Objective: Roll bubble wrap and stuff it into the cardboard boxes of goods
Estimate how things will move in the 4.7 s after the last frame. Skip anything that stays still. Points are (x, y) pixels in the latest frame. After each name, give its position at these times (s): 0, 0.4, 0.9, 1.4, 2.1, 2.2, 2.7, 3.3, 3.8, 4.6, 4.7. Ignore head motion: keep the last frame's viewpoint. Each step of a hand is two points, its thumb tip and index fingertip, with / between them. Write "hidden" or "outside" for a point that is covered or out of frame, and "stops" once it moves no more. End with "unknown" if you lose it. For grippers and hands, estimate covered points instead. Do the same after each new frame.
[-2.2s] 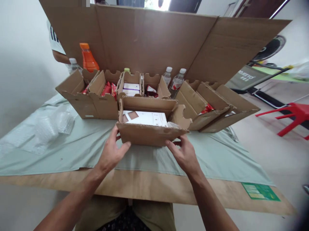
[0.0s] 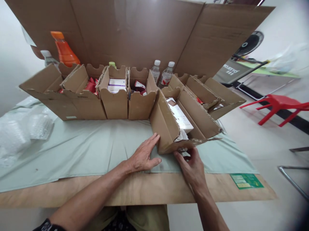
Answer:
cardboard box with white carton: (182, 122) (175, 109) (169, 101) (169, 100) (167, 88) stops
cardboard box with dark red pouch: (142, 94) (142, 94) (142, 94) (142, 94) (141, 94) (140, 94) (148, 126) (174, 153) (145, 120) (150, 116) (151, 116)
bubble wrap sheet: (12, 135) (12, 135) (12, 135) (12, 135) (12, 135) (12, 135) (12, 135) (12, 135) (12, 135) (11, 136) (6, 137)
left hand: (161, 161)/(160, 136) (158, 161)/(161, 136) (157, 162)/(161, 139) (157, 162)/(164, 150) (157, 159)/(161, 151) (156, 154)/(159, 149) (118, 153)/(117, 142) (133, 161)/(127, 140) (119, 146)/(108, 126) (21, 147)/(10, 136) (10, 146)/(11, 136)
right hand: (175, 150)/(181, 146) (172, 132)/(176, 134) (168, 122)/(170, 126) (155, 133)/(150, 122) (145, 103)/(143, 98) (145, 102)/(142, 100) (168, 150)/(161, 149) (182, 185)/(183, 174) (157, 139)/(160, 134) (151, 142)/(158, 141) (151, 142)/(158, 141)

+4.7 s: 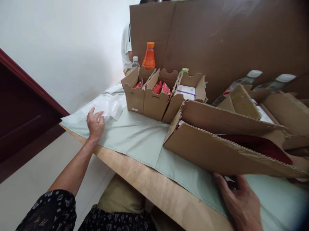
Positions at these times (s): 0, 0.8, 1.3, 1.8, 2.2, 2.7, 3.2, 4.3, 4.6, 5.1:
cardboard box with dark red pouch: (227, 141) (217, 140) (218, 143) stops
bubble wrap sheet: (101, 112) (133, 145) (134, 144) (133, 145) (137, 148) (146, 162) (146, 163) (160, 169) (157, 168) (156, 166)
left hand: (102, 118)/(103, 112) (148, 179)/(158, 178) (136, 164)/(143, 162) (129, 159)/(133, 154) (127, 153)/(130, 147) (139, 160)/(141, 156) (139, 164)/(141, 164) (124, 149)/(125, 145) (124, 150)/(122, 139) (135, 163)/(138, 160)
right hand: (214, 171)/(223, 175) (224, 182)/(222, 177) (162, 165)/(161, 156) (151, 156)/(148, 149) (157, 161)/(153, 157) (165, 183)/(160, 178) (162, 187)/(158, 183) (211, 205)/(206, 198) (199, 204)/(197, 191) (195, 208)/(190, 198)

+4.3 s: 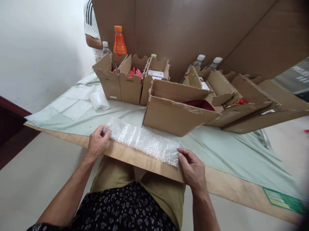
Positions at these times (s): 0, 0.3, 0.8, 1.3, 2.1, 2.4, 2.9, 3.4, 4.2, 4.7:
bubble wrap sheet: (142, 141) (140, 140) (139, 139) (134, 137) (135, 137) (139, 140) (147, 139) (159, 143) (165, 151) (174, 150)
left hand: (109, 131)/(109, 129) (109, 132)/(106, 124) (121, 140)/(124, 137) (133, 147)/(135, 142) (134, 145)/(137, 146) (134, 143)/(132, 149) (138, 145)/(138, 150) (152, 147)/(158, 150) (158, 146)/(160, 150) (175, 142)/(176, 146)
right hand: (178, 153)/(176, 150) (171, 155)/(170, 148) (169, 159)/(166, 154) (154, 158)/(151, 155) (149, 160)/(145, 160) (156, 157)/(152, 156) (174, 152)/(173, 151) (191, 150)/(189, 149) (193, 150)/(190, 148) (181, 154)/(189, 133)

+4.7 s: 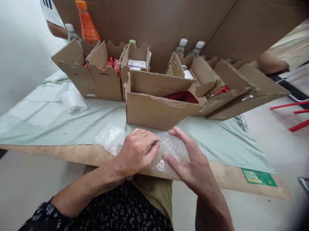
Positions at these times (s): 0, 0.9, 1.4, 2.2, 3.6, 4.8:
bubble wrap sheet: (157, 151) (135, 149) (135, 150) (135, 153) (119, 145) (109, 128)
left hand: (158, 142)/(159, 146) (105, 127)/(103, 117) (125, 150)/(126, 135) (99, 161)/(109, 154) (99, 108)/(99, 109) (107, 148)/(111, 145)
right hand: (165, 154)/(172, 130) (177, 138)/(179, 134) (149, 150)/(151, 137) (176, 177)/(167, 174) (139, 170)/(137, 154) (124, 148)/(119, 138)

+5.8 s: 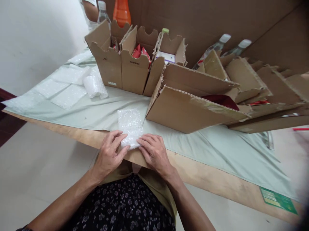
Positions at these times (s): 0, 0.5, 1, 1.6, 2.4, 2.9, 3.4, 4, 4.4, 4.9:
cardboard box with dark red pouch: (192, 101) (192, 101) (192, 101) (192, 101) (200, 104) (193, 105) (193, 103) (196, 100) (204, 98) (192, 104)
bubble wrap sheet: (130, 130) (132, 132) (131, 139) (145, 153) (211, 167) (235, 111) (196, 109) (184, 109) hidden hidden
left hand: (127, 143)/(128, 136) (128, 137)/(128, 131) (128, 137)/(127, 130) (143, 157)/(149, 144) (167, 103)/(181, 93) (160, 115)/(168, 116) (159, 117)/(167, 116) (161, 117)/(170, 115) (158, 116)/(162, 90) (164, 117)/(161, 98)
right hand: (140, 146)/(135, 142) (138, 146)/(136, 140) (137, 148)/(134, 140) (149, 157)/(150, 141) (227, 167)/(224, 160) (252, 113)/(246, 108) (213, 110)/(209, 109) (203, 109)/(203, 114) (257, 116)/(254, 110) (202, 127)/(204, 121)

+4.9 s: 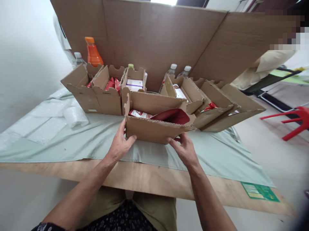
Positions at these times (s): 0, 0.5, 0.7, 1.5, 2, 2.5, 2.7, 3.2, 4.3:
cardboard box with dark red pouch: (155, 119) (132, 123) (158, 128) (146, 124) (146, 118) (146, 118) (148, 118) (153, 118) (155, 113)
bubble wrap sheet: hidden hidden (158, 136) (151, 126) (155, 118) (157, 118) (157, 117) (161, 117) (163, 111)
left hand: (136, 134)/(131, 118) (113, 143)/(103, 125) (126, 150)/(119, 132) (127, 166)/(119, 144) (140, 170)/(136, 146) (143, 172)/(145, 150) (145, 172)/(149, 152) (157, 175)/(162, 154) (149, 157)/(155, 146)
right hand: (169, 137)/(171, 131) (150, 144)/(154, 137) (167, 151)/(171, 147) (167, 125)/(164, 121) (167, 112)/(166, 106) (167, 116)/(170, 104) (167, 117)/(169, 104) (171, 116)/(167, 106) (168, 117)/(163, 113)

